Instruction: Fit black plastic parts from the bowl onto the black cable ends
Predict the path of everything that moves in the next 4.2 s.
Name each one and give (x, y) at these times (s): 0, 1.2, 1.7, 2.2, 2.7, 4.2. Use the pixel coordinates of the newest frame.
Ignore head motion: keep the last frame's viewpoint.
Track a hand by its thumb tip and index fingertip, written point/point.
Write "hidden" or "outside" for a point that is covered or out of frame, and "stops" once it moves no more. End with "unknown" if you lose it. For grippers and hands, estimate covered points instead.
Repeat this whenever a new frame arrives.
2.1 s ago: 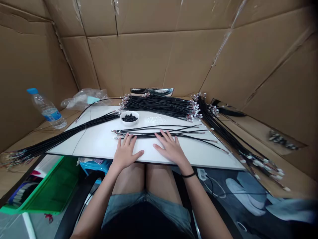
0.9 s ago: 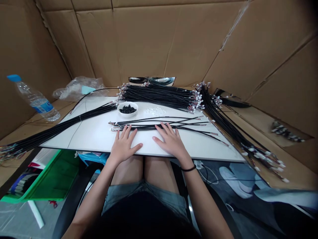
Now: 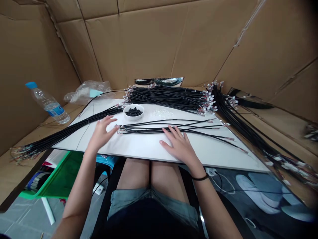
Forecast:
black cable with wire ends: hidden hidden (94, 108) (84, 113) (82, 118) (95, 113)
left hand: (118, 126)/(117, 120) (106, 94)/(104, 91) (98, 79)/(96, 77) (94, 111)/(95, 109) (87, 118)/(87, 117) (90, 118)/(90, 116)
right hand: (161, 140)/(163, 129) (162, 140)/(164, 128) (162, 138)/(162, 127) (113, 109)/(112, 104) (102, 114)/(102, 112) (113, 105)/(113, 101)

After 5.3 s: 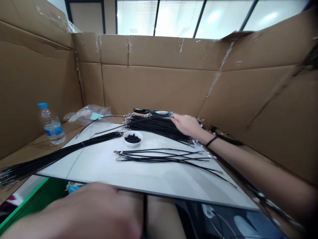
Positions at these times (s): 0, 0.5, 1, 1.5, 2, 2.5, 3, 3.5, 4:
black cable with wire ends: (164, 118) (164, 160) (169, 163) (172, 163) (176, 165) (179, 161) stops
right hand: (172, 123)/(174, 119) (186, 158)/(189, 158) (195, 163)/(196, 164) (199, 164)/(198, 161) (191, 165)/(192, 160) (132, 173)/(130, 172) (131, 169)/(131, 175) (131, 169)/(129, 175) (131, 171)/(132, 178)

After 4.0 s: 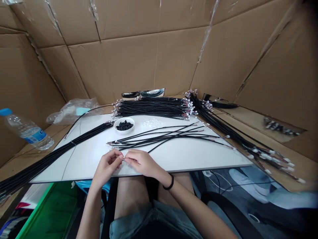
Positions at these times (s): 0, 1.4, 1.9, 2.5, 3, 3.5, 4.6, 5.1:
small black plastic part: hidden hidden hidden (129, 124) (120, 126) (120, 155) (120, 158) (120, 158)
left hand: (123, 155)/(123, 159) (122, 136)/(119, 143) (130, 126)/(129, 124) (131, 125)/(130, 122) (123, 128)/(121, 125) (121, 156)/(119, 155) (121, 159)/(121, 157) (119, 159)/(122, 157)
right hand: (125, 159)/(128, 166) (127, 160)/(126, 164) (127, 162)/(126, 165) (126, 162)/(125, 165) (127, 160)/(125, 164) (126, 153)/(126, 159) (124, 157)/(123, 162) (124, 157)/(124, 164)

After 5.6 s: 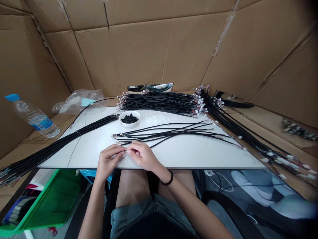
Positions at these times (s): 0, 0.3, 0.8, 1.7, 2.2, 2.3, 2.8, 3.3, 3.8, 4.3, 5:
left hand: (124, 152)/(127, 150) (124, 152)/(127, 150) (125, 152)/(127, 149) (125, 153)/(128, 151) (125, 154)/(128, 152) (125, 153)/(128, 151) (126, 155)/(128, 150) (123, 155)/(123, 146) (126, 152)/(127, 154) (125, 149)/(124, 156) (124, 149)/(124, 149)
right hand: (128, 150)/(128, 154) (126, 150)/(128, 154) (125, 151)/(129, 155) (126, 150)/(128, 154) (126, 151)/(128, 154) (126, 151)/(128, 155) (127, 155)/(127, 154) (124, 155)/(122, 154) (128, 152)/(125, 150) (127, 152)/(126, 155) (127, 149)/(129, 148)

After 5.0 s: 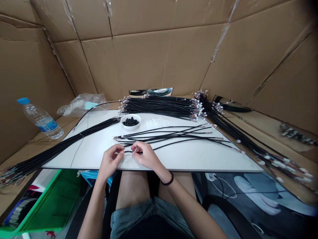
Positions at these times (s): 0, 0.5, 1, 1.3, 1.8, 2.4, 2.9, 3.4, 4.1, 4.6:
left hand: (125, 150)/(125, 151) (126, 152)/(126, 154) (127, 151)/(126, 156) (128, 151)/(126, 156) (127, 151)/(126, 154) (124, 151)/(124, 151) (125, 151)/(124, 150) (126, 151)/(126, 153) (128, 149)/(126, 156) (124, 150)/(122, 157)
right hand: (128, 150)/(130, 150) (128, 150)/(129, 149) (127, 152)/(128, 151) (127, 153)/(128, 152) (127, 150)/(128, 149) (128, 149)/(129, 149) (127, 151)/(128, 150) (126, 152)/(127, 152) (126, 153)/(127, 152) (126, 154)/(124, 154)

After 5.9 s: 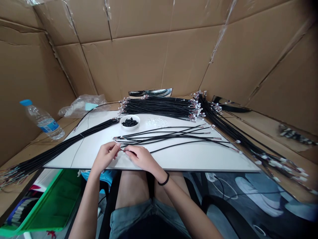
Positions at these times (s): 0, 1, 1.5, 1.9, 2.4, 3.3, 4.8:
small black plastic part: hidden hidden hidden (131, 119) (136, 118) (119, 140) (120, 154)
left hand: (121, 143)/(119, 152) (136, 121)/(135, 119) (135, 122)/(134, 120) (135, 119)/(134, 117) (140, 118)/(139, 116) (119, 143)/(120, 143) (119, 154)/(120, 150)
right hand: (126, 152)/(123, 153) (124, 156)/(126, 156) (124, 155)/(125, 155) (127, 155)/(120, 154) (123, 158)/(119, 146) (122, 162)/(121, 137) (124, 155)/(122, 154)

